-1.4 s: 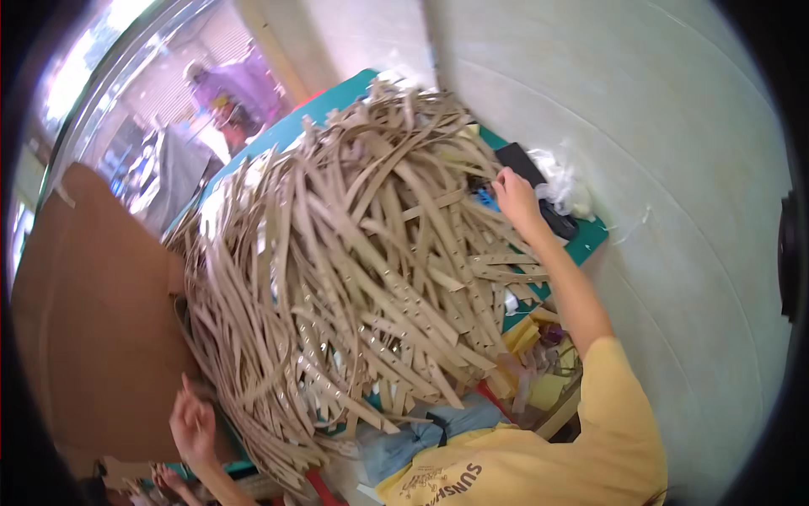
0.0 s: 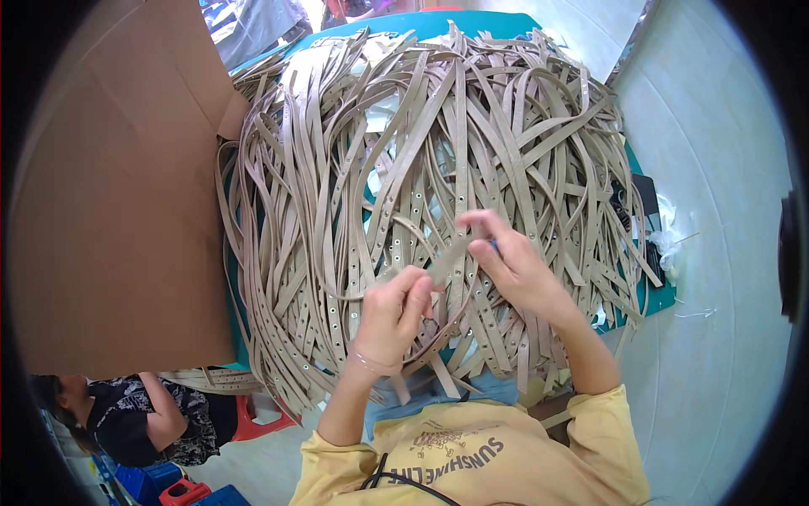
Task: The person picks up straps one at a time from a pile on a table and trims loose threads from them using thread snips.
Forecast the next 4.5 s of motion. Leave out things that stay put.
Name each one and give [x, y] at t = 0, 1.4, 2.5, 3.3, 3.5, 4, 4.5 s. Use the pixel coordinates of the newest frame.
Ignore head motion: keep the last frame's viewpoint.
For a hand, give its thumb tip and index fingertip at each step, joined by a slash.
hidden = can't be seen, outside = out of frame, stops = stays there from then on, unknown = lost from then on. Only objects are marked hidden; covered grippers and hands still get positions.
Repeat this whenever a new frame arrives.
beige strap with eyelets: [442, 266] [440, 274] [443, 266] [442, 274] [443, 268] [441, 279] [441, 283]
right hand: [463, 255]/[460, 245] [459, 287]/[464, 268] [455, 296]/[466, 272] [469, 281]/[479, 260] [457, 297]/[465, 273] [463, 284]/[472, 265] [462, 286]/[471, 264]

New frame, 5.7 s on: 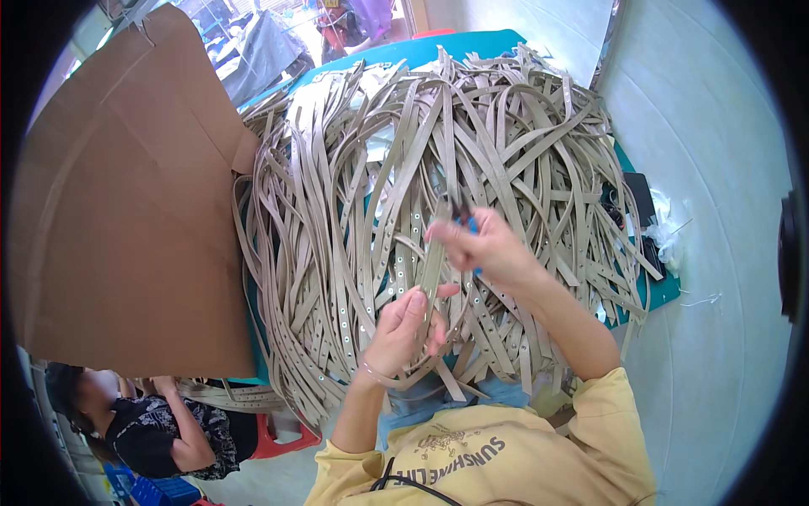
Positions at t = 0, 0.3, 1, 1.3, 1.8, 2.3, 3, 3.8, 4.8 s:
blue-handled thread snips: [466, 220] [501, 181] [441, 223] [414, 242] [434, 247] [411, 242] [611, 185] hidden [493, 122]
beige strap with eyelets: [431, 272] [430, 260] [355, 148] [335, 225] [352, 247] [375, 248] [365, 204] hidden hidden
beige strap with eyelets: hidden hidden hidden hidden hidden hidden hidden [384, 216] [489, 172]
left hand: [419, 295]/[447, 295] [400, 324]/[416, 322] [270, 250]/[276, 258] [330, 220]/[328, 205] [362, 249]/[350, 274] [382, 249]/[393, 258] [364, 239]/[356, 230] [326, 259]/[327, 239] [378, 172]/[394, 178]
right hand: [442, 217]/[438, 234] [475, 163]/[466, 177] unknown

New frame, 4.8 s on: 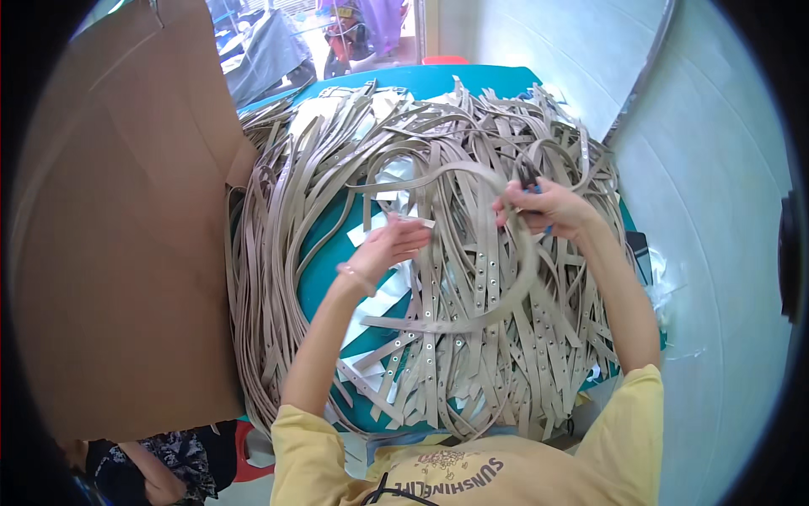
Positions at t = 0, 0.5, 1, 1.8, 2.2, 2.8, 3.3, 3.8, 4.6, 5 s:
blue-handled thread snips: [532, 187] [528, 280] [535, 297] [548, 191] [501, 221] [429, 265] [408, 272] [343, 278] [402, 303] [413, 362]
beige strap with eyelets: [521, 240] [466, 246] [355, 281] [516, 245] [510, 160] hidden hidden hidden hidden hidden
beige strap with eyelets: hidden hidden hidden hidden hidden hidden [339, 268] [319, 283] [347, 335] [353, 340]
left hand: [395, 219]/[407, 223] [388, 188]/[388, 182] [374, 279]/[366, 303] [443, 447]/[431, 458] [456, 367]/[462, 368] [289, 277]/[284, 278] [334, 254]/[333, 262] [315, 254]/[318, 254] [337, 278]/[322, 304] [309, 271]/[332, 286]
right hand: [504, 193]/[498, 210] [511, 305]/[503, 307] [507, 304]/[490, 304] [528, 173]/[508, 161] [612, 60]/[617, 67] [406, 260]/[402, 273] [391, 272]/[385, 292] [325, 293]/[335, 289] [381, 301]/[373, 319] [384, 369]/[378, 368]

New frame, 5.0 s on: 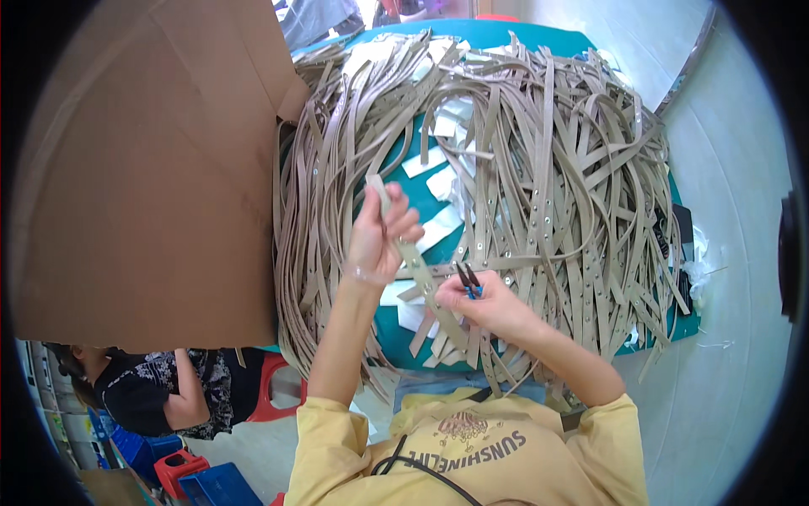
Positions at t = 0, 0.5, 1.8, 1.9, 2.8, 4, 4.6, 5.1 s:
blue-handled thread snips: [470, 286] [478, 290] [562, 209] [561, 209] [531, 208] [468, 170] [482, 277] [531, 221]
beige strap with eyelets: [411, 257] [455, 268] [503, 231] [503, 230] [454, 261] [415, 213] [459, 258] [461, 247]
left hand: [372, 184]/[396, 198] [429, 258]/[465, 266] [464, 281]/[466, 290] [466, 281]/[470, 290] [465, 207]/[462, 212] [396, 218]/[430, 220] [436, 264]/[464, 281] [455, 258]/[478, 293]
right hand: [441, 289]/[432, 291] [453, 293]/[453, 317] [555, 180]/[516, 184] [540, 185]/[514, 187] [513, 190]/[498, 212] [433, 167]/[425, 175] [459, 282]/[455, 306] [515, 203]/[486, 210]

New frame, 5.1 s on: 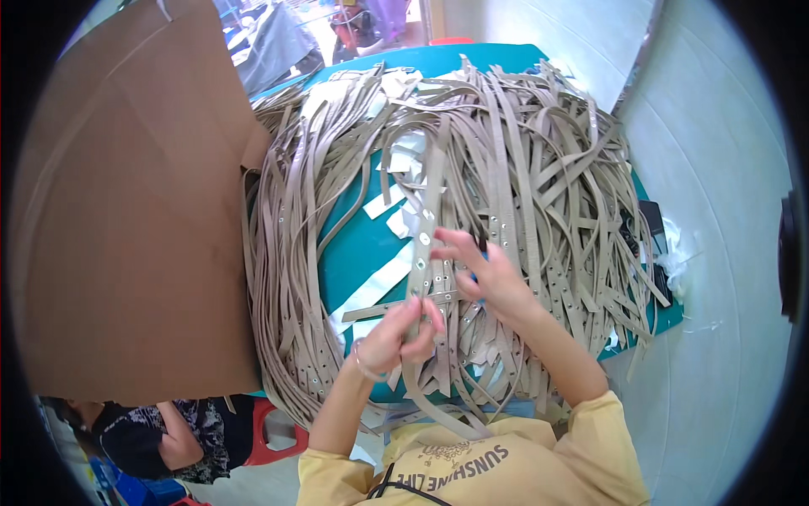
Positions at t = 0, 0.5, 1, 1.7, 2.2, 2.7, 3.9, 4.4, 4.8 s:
blue-handled thread snips: [483, 250] [481, 251] [495, 238] [491, 226] [570, 67] hidden [434, 183] [462, 191] [471, 196]
beige strap with eyelets: [417, 285] [443, 273] [452, 276] [454, 273] [516, 252] [466, 240] [475, 255] stops
beige strap with eyelets: hidden hidden hidden hidden hidden hidden [394, 240] [425, 255] [425, 255]
left hand: [413, 296]/[440, 326] [438, 295]/[433, 268] [430, 282]/[456, 297] [450, 315]/[452, 312] [497, 345]/[503, 350] [463, 255]/[476, 251] [372, 245]/[418, 263] [421, 320]/[421, 316] [409, 315]/[409, 322]
right hand: [464, 236]/[439, 246] [447, 245]/[439, 251] [459, 230]/[445, 235] [454, 228]/[451, 225] [567, 27]/[556, 25] [572, 75]/[549, 86] [399, 186]/[398, 194] [434, 176]/[419, 191] [446, 175]/[438, 189]

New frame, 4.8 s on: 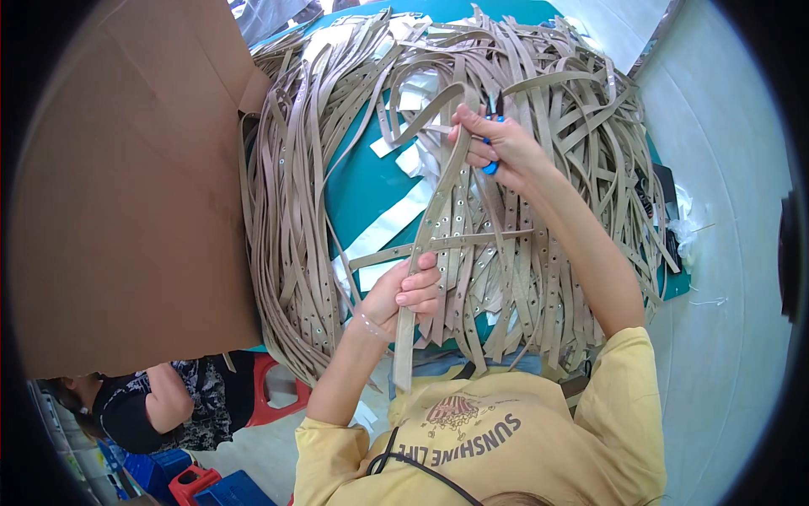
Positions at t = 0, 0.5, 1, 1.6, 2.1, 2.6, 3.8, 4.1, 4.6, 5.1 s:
blue-handled thread snips: [492, 130] [488, 122] [461, 305] [463, 367] [549, 305] [551, 302] [491, 302] stops
beige strap with eyelets: [521, 209] [521, 209] [521, 209] [521, 209] [516, 234] [517, 227] [488, 181] stops
beige strap with eyelets: [442, 190] [431, 204] [355, 220] [358, 339] [341, 334] [350, 334] [389, 317] [396, 319] [394, 317] [394, 311]
left hand: [423, 256]/[424, 263] [428, 255]/[414, 279] [378, 242]/[377, 258] [401, 356]/[419, 351] [366, 336]/[385, 337] [378, 336]/[399, 339] [426, 295]/[432, 279] [434, 300]/[439, 285] [432, 301]/[441, 289] [434, 297]/[446, 285]
right hand: [466, 107]/[457, 121] [460, 96]/[449, 111] [435, 306]/[436, 310] [449, 362]/[452, 352] [527, 300]/[512, 306] [544, 288]/[510, 290] [481, 309]/[495, 287] [478, 307]/[489, 291] stops

